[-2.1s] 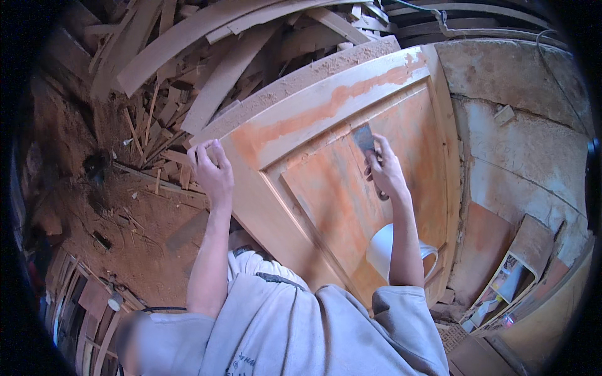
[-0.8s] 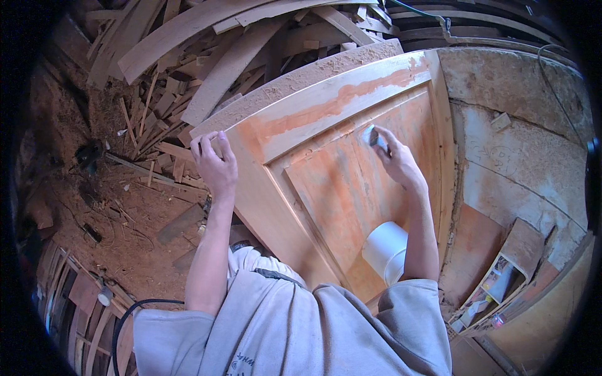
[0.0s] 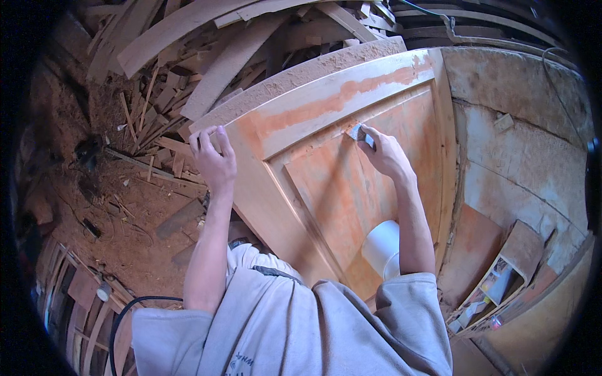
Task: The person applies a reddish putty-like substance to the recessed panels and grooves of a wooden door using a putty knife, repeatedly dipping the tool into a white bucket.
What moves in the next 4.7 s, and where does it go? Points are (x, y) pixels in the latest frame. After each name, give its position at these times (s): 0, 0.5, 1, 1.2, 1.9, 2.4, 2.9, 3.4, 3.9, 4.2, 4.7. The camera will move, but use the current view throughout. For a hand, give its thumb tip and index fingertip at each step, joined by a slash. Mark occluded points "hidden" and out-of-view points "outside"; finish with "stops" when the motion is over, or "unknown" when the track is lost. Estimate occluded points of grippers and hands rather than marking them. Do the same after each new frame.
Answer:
metal putty knife: (366, 139) (357, 134) (379, 180) (375, 203) (397, 172) (403, 155) (398, 171) (390, 193) (392, 194) (391, 193) (387, 191)
left hand: (221, 128)/(215, 131) (220, 128)/(214, 132) (214, 130)/(208, 132) (210, 130)/(205, 132) (192, 137)/(186, 142) (193, 139)/(187, 144) (198, 137)/(196, 140) (197, 136)/(193, 140) (185, 146)/(180, 150) (182, 148)/(178, 151) (192, 138)/(188, 141)
right hand: (362, 144)/(365, 127) (354, 138)/(360, 123) (389, 163)/(380, 165) (387, 189)/(379, 192) (410, 171)/(397, 165) (419, 157)/(406, 149) (415, 171)/(404, 159) (402, 197)/(395, 178) (399, 204)/(394, 184) (399, 203)/(394, 183) (398, 196)/(388, 173)

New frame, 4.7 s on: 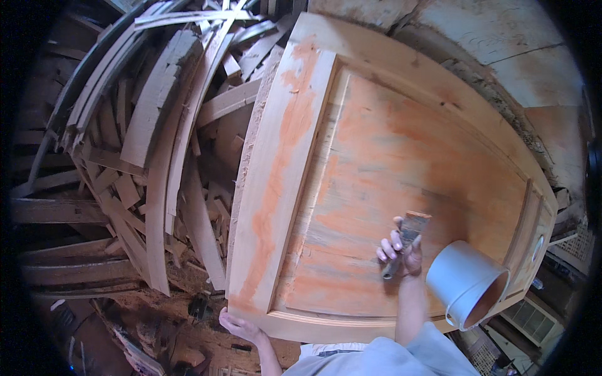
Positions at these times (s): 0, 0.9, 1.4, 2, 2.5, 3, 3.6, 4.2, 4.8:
metal putty knife: (404, 243) (397, 313) (462, 341) (481, 317) (399, 322) (387, 329) (399, 345) (409, 328) (399, 323)
left hand: (224, 315)/(228, 310) (230, 325)/(209, 322) (296, 353)/(292, 348) (245, 331)/(240, 323) (264, 327)/(259, 316) (306, 338)/(305, 329) (324, 357)/(323, 351) (394, 341)/(398, 328) (394, 339)/(399, 327)
right hand: (423, 237)/(395, 217) (413, 302)/(394, 303) (465, 340)/(465, 325) (469, 320)/(468, 313) (402, 325)/(395, 321) (390, 330)/(389, 329) (403, 339)/(396, 338) (408, 329)/(404, 325) (398, 330)/(397, 326)

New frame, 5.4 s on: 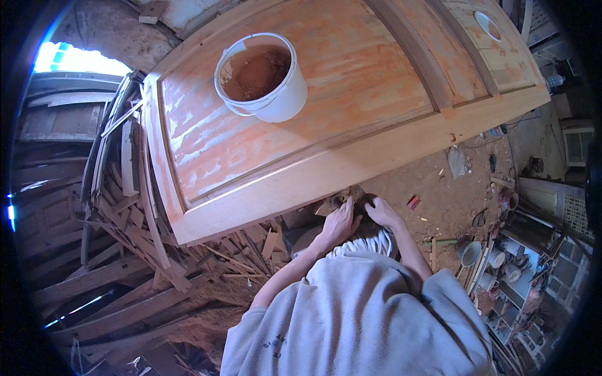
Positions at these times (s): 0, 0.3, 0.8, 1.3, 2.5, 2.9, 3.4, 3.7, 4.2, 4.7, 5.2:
metal putty knife: (364, 198) (365, 198) (378, 200) (288, 70) (268, 70) (251, 63) (267, 68) (273, 41) (255, 61) (274, 43) (274, 49)
left hand: (359, 217)/(348, 195) (358, 213)/(348, 194) (327, 217)/(325, 208) (244, 218)/(237, 209) (226, 192)/(213, 193) (223, 189)/(212, 191) (222, 193)/(213, 193) stops
right hand: (363, 204)/(368, 205) (365, 204)/(367, 203) (376, 205)/(381, 206) (312, 74)/(294, 58) (276, 65)/(280, 66) (264, 59)/(268, 59) (268, 59)/(267, 62) (276, 36)/(283, 45) (262, 56)/(266, 56) (278, 35)/(291, 43) (292, 52)/(291, 42)

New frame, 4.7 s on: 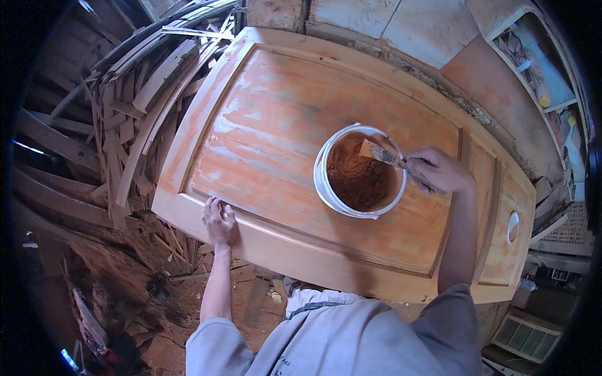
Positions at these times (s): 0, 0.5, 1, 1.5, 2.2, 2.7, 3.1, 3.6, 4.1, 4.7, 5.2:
metal putty knife: (397, 163) (394, 170) (400, 189) (432, 205) (389, 81) (342, 40) (336, 42) (336, 44) (333, 37) (337, 44) (336, 45)
right hand: (408, 164)/(407, 176) (403, 188)/(410, 180) (413, 189)/(394, 185) (445, 200)/(433, 184) (379, 83)/(390, 87) (342, 53)/(340, 44) (334, 54)/(330, 44) (332, 56)/(333, 46) (328, 47)/(327, 38) (336, 54)/(332, 47) (336, 50)/(333, 48)

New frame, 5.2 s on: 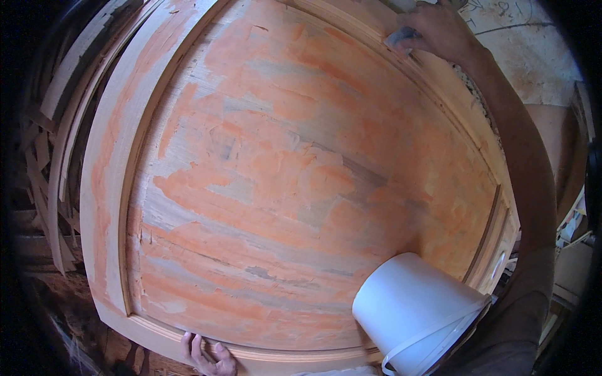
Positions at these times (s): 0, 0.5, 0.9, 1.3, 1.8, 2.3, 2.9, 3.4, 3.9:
metal putty knife: (416, 31) (418, 33) (416, 32) (412, 29) (422, 30) (418, 31) (422, 19) (418, 28) (417, 30)
right hand: (412, 39)/(407, 33) (410, 43)/(406, 33) (406, 47)/(401, 37) (418, 40)/(421, 37) (415, 42)/(409, 37) (409, 46)/(413, 37) (412, 33)/(422, 26) (410, 40)/(420, 34) (406, 43)/(414, 38)

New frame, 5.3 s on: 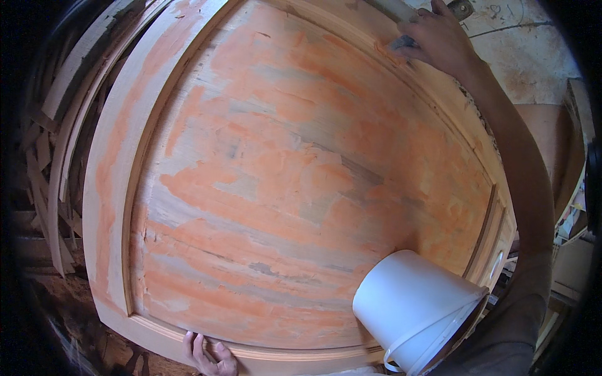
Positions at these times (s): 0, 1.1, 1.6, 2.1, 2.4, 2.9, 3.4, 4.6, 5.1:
metal putty knife: (420, 35) (447, 22) (442, 47) (410, 33) (413, 33) (411, 32) (415, 31) stops
right hand: (406, 51)/(420, 46) (425, 25)/(436, 15) (425, 55)/(431, 41) (396, 49)/(400, 31) (405, 50)/(399, 34) (402, 50)/(394, 34) (408, 46)/(413, 34) (405, 51)/(406, 36) (404, 48)/(412, 34)

